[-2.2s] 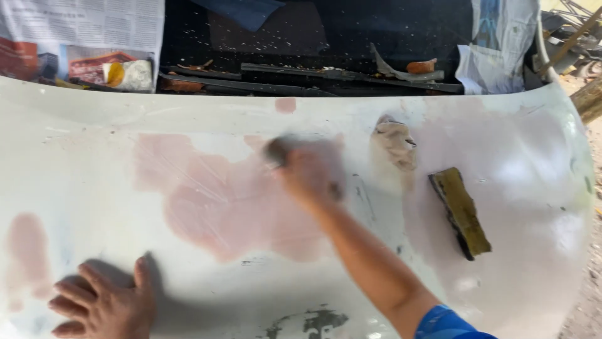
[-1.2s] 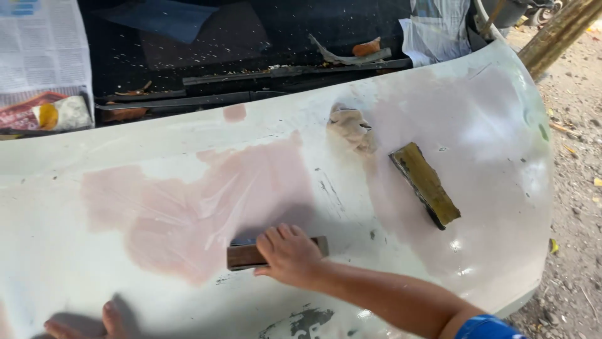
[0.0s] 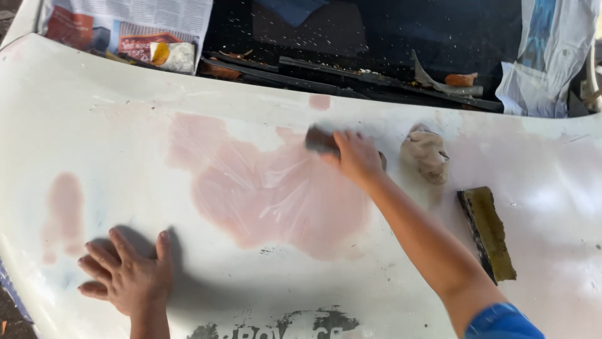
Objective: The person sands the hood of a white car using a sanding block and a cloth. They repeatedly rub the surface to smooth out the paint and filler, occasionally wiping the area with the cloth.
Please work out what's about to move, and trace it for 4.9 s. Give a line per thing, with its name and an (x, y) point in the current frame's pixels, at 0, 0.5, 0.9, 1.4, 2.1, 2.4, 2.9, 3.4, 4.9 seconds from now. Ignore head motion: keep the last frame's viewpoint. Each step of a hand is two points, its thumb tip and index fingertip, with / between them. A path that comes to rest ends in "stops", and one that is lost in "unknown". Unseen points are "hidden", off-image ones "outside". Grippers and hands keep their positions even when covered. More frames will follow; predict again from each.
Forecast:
dark brown sanding block: (345, 151) (317, 149) (299, 131) (292, 134) (327, 160) (285, 126) (282, 123) (269, 117) (255, 140)
right hand: (323, 161)/(336, 138) (302, 163)/(307, 138) (285, 147)/(292, 126) (272, 145)/(280, 122) (314, 177)/(315, 148) (268, 142)/(272, 116) (271, 145)/(275, 121) (250, 130)/(261, 110) (239, 155)/(244, 128)

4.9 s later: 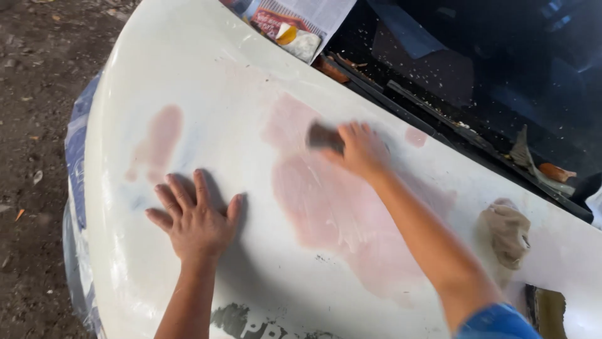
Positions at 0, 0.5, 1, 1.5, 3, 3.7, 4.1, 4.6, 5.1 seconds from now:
dark brown sanding block: (346, 144) (343, 157) (327, 166) (314, 178) (293, 200) (296, 96) (296, 146) (317, 171) (325, 211)
left hand: (238, 194)/(193, 169) (235, 188)/(192, 165) (239, 193)/(196, 162) (238, 191)/(198, 160) (217, 185)/(197, 161) (217, 187)/(199, 162) (213, 187)/(196, 161) stops
right hand: (324, 152)/(340, 129) (322, 171)/(334, 144) (308, 182)/(323, 156) (295, 197)/(305, 167) (276, 222)/(281, 185) (270, 96)/(293, 83) (279, 161)/(290, 133) (299, 185)/(308, 156) (308, 230)/(313, 195)

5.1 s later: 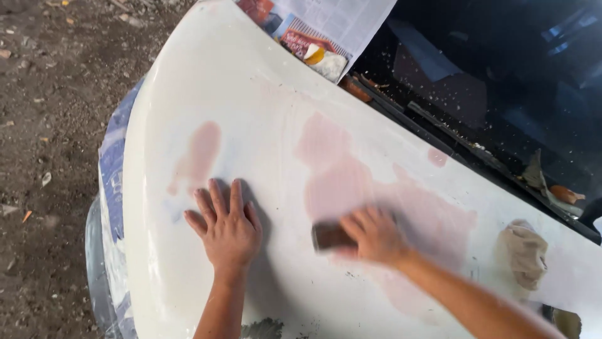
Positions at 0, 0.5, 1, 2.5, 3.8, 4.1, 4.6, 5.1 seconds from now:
dark brown sanding block: (355, 233) (351, 280) (370, 280) (408, 273) outside outside outside outside
left hand: (248, 207)/(233, 183) (249, 205)/(234, 181) (250, 209)/(234, 184) (251, 204)/(236, 181) (268, 204)/(236, 177) (373, 202)/(341, 172) (502, 282)/(488, 236) (303, 233)/(257, 207)
right hand: (338, 251)/(343, 216) (331, 301)/(338, 261) (352, 288)/(363, 250) (386, 289)/(403, 258) outside outside outside outside

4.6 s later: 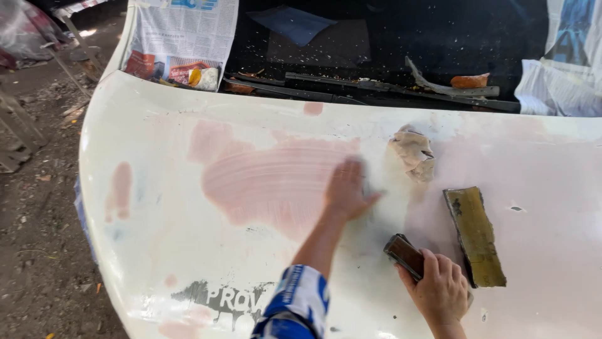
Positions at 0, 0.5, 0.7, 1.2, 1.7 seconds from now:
left hand: (380, 192)/(361, 158) (198, 217)/(161, 211) (252, 208)/(213, 196) (357, 233)/(332, 198) (234, 168)/(198, 165)

